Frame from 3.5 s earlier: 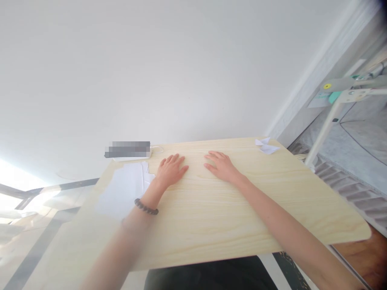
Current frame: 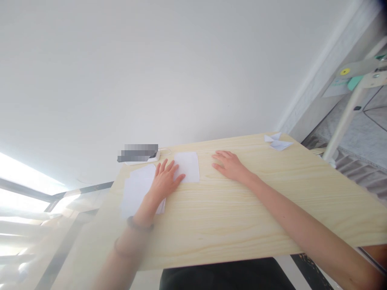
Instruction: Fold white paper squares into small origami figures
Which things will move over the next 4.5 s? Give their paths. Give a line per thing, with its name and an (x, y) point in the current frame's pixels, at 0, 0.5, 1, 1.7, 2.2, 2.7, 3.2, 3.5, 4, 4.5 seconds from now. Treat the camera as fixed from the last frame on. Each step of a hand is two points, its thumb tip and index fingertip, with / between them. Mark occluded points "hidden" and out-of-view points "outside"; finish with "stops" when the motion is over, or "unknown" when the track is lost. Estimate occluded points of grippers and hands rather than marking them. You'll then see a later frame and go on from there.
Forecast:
white paper sheet: (186, 167) (197, 164) (197, 164) (200, 169) (205, 162) (205, 165) (204, 166) (205, 171) stops
left hand: (183, 176)/(180, 167) (200, 171)/(187, 158) (197, 171)/(191, 160) (196, 170)/(187, 159) (194, 164)/(193, 163) (196, 165)/(197, 160) (196, 164)/(198, 159) (194, 165)/(197, 160) (196, 163)/(198, 162) (198, 164)/(198, 163)
right hand: (215, 165)/(213, 157) (213, 165)/(211, 158) (206, 172)/(204, 160) (209, 167)/(207, 160) (213, 163)/(208, 156) (213, 165)/(208, 167) (214, 163)/(207, 158) (216, 163)/(207, 161) (219, 162)/(207, 161) (212, 164)/(209, 164)

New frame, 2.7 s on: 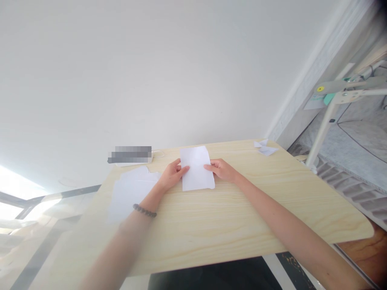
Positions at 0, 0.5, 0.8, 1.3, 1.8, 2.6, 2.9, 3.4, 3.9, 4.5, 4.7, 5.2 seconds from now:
white paper sheet: (197, 168) (196, 168) (197, 174) (197, 174) (197, 173) (197, 174) (197, 174) (197, 174) stops
right hand: (205, 167)/(200, 170) (206, 166)/(199, 161) (208, 166)/(199, 164) (211, 165)/(200, 164) (204, 166)/(202, 167) (203, 166)/(201, 168) stops

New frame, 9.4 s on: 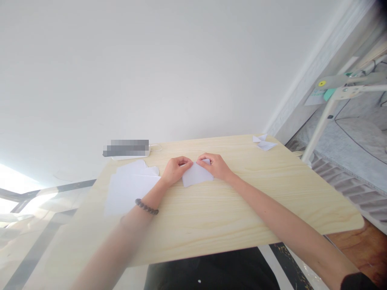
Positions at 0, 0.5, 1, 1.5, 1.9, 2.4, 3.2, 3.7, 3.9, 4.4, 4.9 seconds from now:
white paper sheet: (197, 173) (199, 172) (201, 171) (204, 169) (202, 170) (197, 177) (197, 173) (200, 172) (202, 170) (205, 169) (199, 167)
left hand: (193, 163)/(192, 166) (192, 164)/(192, 167) (190, 164)/(191, 168) (190, 165)/(189, 173) (186, 162)/(190, 168) (194, 164)/(193, 168) (192, 164)/(193, 166) (192, 164)/(192, 168) (190, 165)/(192, 169) (190, 166)/(191, 171) (184, 158)/(186, 163)
right hand: (200, 162)/(199, 164) (201, 161)/(200, 163) (203, 160)/(202, 162) (205, 158)/(205, 159) (205, 159)/(205, 161) (199, 164)/(197, 166) (207, 157)/(200, 160) (206, 158)/(205, 163) (208, 157)/(207, 161) stops

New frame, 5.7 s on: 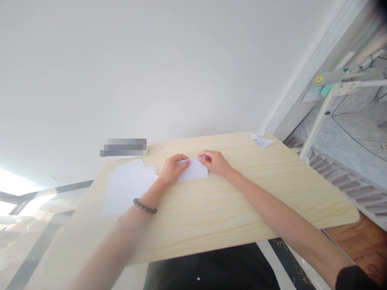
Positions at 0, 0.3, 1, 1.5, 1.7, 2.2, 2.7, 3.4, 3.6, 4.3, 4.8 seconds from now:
left hand: (189, 162)/(189, 161) (192, 163)/(193, 164) (190, 162)/(191, 163) (190, 162)/(190, 164) (188, 161)/(189, 165) (181, 159)/(189, 158) (191, 167)/(194, 160) (188, 165)/(193, 158) (187, 164)/(192, 159) (188, 164)/(193, 160) (193, 164)/(192, 161)
right hand: (201, 160)/(198, 160) (198, 164)/(196, 165) (206, 160)/(205, 162) (203, 160)/(202, 163) (208, 155)/(207, 159) (209, 154)/(208, 157) (202, 161)/(200, 158) (205, 164)/(195, 162) (205, 164)/(195, 162) (206, 163)/(196, 162) (201, 163)/(200, 165)

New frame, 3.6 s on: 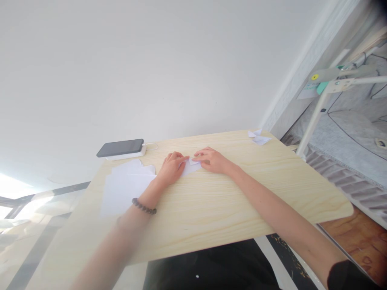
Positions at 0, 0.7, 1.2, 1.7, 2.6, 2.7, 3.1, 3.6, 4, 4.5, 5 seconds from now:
white paper sheet: (192, 166) (192, 166) (193, 168) (191, 171) (190, 174) stops
left hand: (185, 164)/(190, 158) (186, 163)/(191, 159) (190, 163)/(190, 160) (189, 164)/(187, 163) (190, 163)/(188, 170) (190, 164)/(189, 171) (191, 167)/(192, 170) (190, 163)/(190, 168) stops
right hand: (203, 162)/(193, 161) (203, 161)/(193, 161) (199, 162)/(197, 164) (198, 162)/(198, 162) (198, 163)/(201, 169) (197, 165)/(199, 169) (196, 167)/(195, 170) (197, 164)/(196, 167) stops

